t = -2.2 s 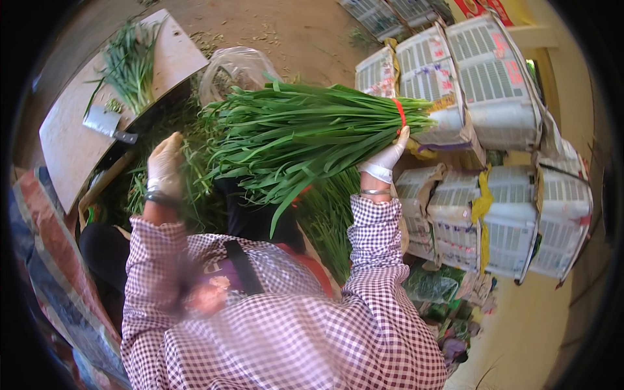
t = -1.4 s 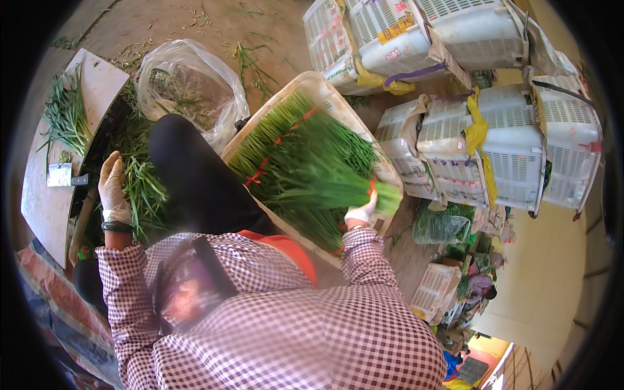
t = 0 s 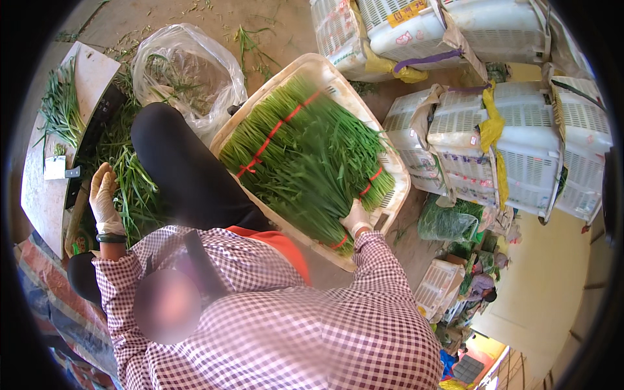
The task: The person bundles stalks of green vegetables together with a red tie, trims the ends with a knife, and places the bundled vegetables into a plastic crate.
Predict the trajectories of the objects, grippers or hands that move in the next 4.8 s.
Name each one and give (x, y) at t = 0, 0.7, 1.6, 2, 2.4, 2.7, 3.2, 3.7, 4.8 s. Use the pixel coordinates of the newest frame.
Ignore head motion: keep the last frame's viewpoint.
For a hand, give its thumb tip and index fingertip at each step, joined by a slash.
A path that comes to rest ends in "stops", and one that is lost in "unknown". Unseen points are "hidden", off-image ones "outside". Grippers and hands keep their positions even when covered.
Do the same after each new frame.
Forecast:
bundle of green stalks with red tie: (312, 207) (303, 207) (298, 209) (290, 199) (290, 199) (290, 199) (290, 199) (290, 199) hidden
left hand: (106, 173)/(106, 164) (109, 194)/(108, 186) (94, 216)/(94, 208) (104, 219)/(103, 211) (100, 226)/(100, 219) (97, 230)/(98, 223) (100, 227)/(100, 221) (105, 229)/(102, 222) (198, 314)/(199, 314)
right hand: (341, 220)/(356, 203) (337, 229)/(344, 208) (323, 200)/(342, 180) (313, 198)/(334, 179) (308, 158)/(311, 150) (358, 150)/(358, 148) (354, 155)/(355, 158) (352, 126)/(353, 121) (160, 89)/(165, 85)

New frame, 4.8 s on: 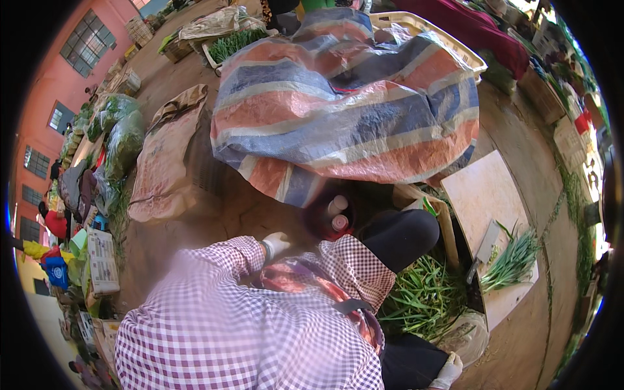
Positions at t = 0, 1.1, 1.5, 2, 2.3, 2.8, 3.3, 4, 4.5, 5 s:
clear plastic bag: (466, 336) (466, 336) (448, 350) (443, 346) (444, 346) (449, 352) stops
heap of loose green leaf trimmings: (421, 297) (421, 297) (421, 297) (421, 297) (421, 297) (421, 297) (421, 297) (393, 296) (397, 289) (412, 299)
left hand: (290, 244)/(286, 237) (301, 243)/(305, 243) (319, 196)/(325, 193) (314, 166)/(318, 162) (369, 163)/(377, 156) (396, 284)/(430, 253) (395, 286)/(420, 259) (372, 265)/(392, 251) (388, 265)/(397, 253) (390, 260)/(394, 254)
right hand: (453, 354)/(452, 354) (446, 350)/(448, 350) (435, 375)/(437, 384) (419, 372)/(419, 385) (422, 378)/(419, 378) (419, 356)/(420, 354) (399, 373)/(395, 376) (394, 372)/(390, 377) (397, 366)/(394, 370) (412, 334)/(409, 338)

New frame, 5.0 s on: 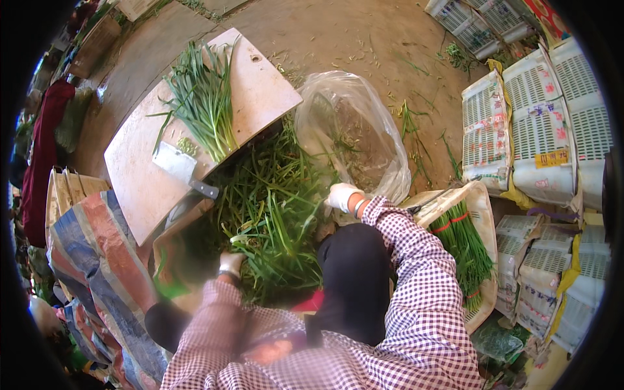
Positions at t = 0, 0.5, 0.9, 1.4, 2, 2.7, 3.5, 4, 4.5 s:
heap of loose green leaf trimmings: (278, 224) (303, 199) (360, 159) (349, 150) (351, 141) (337, 162) (357, 148) (360, 139) (355, 146)
left hand: (245, 253)/(239, 245) (284, 194)/(294, 198) (352, 135)/(345, 144) (237, 245)/(206, 238) (257, 249)/(239, 240) (302, 166)/(305, 166) (296, 160)/(289, 155) (357, 145)/(340, 126) (297, 153)/(297, 152)
right hand: (327, 204)/(335, 200) (324, 204)/(322, 204) (386, 165)/(386, 166) (371, 157)/(381, 146) (348, 179)/(343, 155) (346, 188)/(341, 184) (359, 164)/(363, 146) (372, 131)/(377, 106) (366, 138)/(375, 126)

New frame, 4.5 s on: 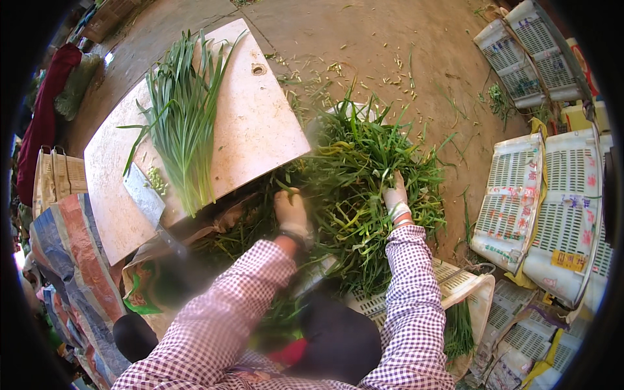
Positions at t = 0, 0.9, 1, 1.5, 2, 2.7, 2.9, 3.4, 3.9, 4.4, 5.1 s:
clear plastic bag: (356, 112) (359, 114) (359, 113) (349, 115) (353, 166) (339, 172) (341, 171) (341, 149) stops
heap of loose green leaf trimmings: (366, 185) (371, 185) (372, 184) (369, 186) (372, 222) (372, 222) (372, 222) (381, 196) (368, 212) (367, 218) (360, 222)
small sprig of green stalks: hidden hidden hidden hidden (357, 254) (254, 230) (264, 234) (300, 219) (305, 206) (303, 212) (301, 220)
left hand: (296, 193)/(296, 190) (309, 167)/(303, 162) (310, 164)/(307, 162) (312, 167)/(316, 167) (364, 253)/(366, 247) (270, 251)/(269, 243) (277, 258)/(278, 248) (310, 237)/(313, 229) (304, 211)/(302, 211) (309, 211)/(309, 208) (310, 214)/(310, 204)
right hand: (381, 185)/(394, 171) (382, 197)/(391, 177) (383, 197)/(391, 178) (389, 198)/(396, 178) (338, 218)/(341, 203) (403, 186)/(409, 181) (377, 224)/(385, 219) (293, 184)/(293, 179) (422, 190)/(424, 192) (417, 192)/(417, 193) (419, 189)/(421, 187)

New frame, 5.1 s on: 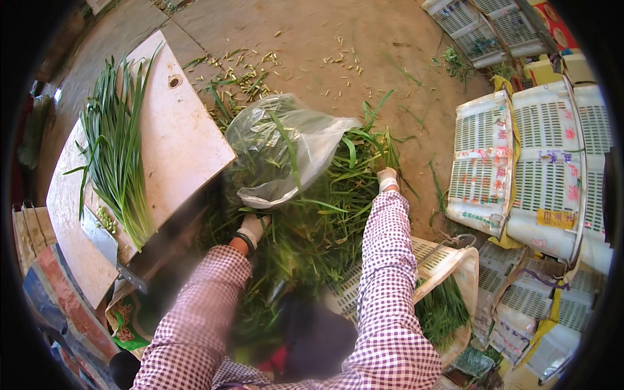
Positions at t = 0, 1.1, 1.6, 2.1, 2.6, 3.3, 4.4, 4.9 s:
heap of loose green leaf trimmings: (327, 210) (334, 193) stops
small sprig of green stalks: (261, 222) (273, 289) (246, 310) (210, 293) (148, 296) (122, 285) (118, 291) (113, 297)
left hand: (269, 215)/(267, 204) (255, 297)/(273, 288) (252, 314)/(263, 305) (217, 302)/(226, 288) (153, 294)/(162, 280) (121, 286)/(129, 274) (118, 293)/(127, 282) (112, 299)/(120, 288)
right hand: (382, 166)/(384, 164) (312, 287)/(292, 277) (289, 340)/(278, 333) (266, 380)/(275, 360) (247, 366)/(248, 358) (448, 303)/(445, 305) (382, 383)/(379, 377) (384, 348)/(383, 345)

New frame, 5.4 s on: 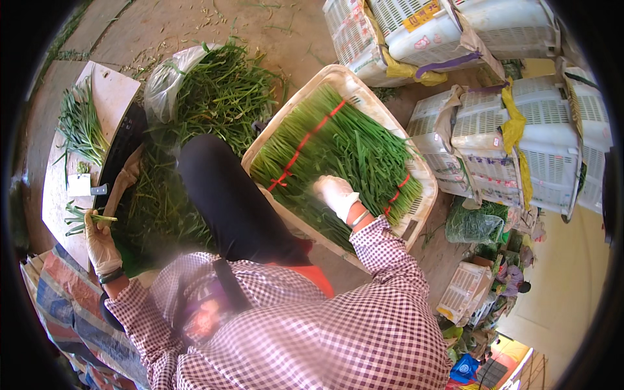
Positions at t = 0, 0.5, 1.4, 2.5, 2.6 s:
right hand: (322, 193)/(321, 193) (266, 224)/(261, 217) (344, 170)/(341, 165) (332, 195)/(335, 190) (331, 195)/(335, 189)

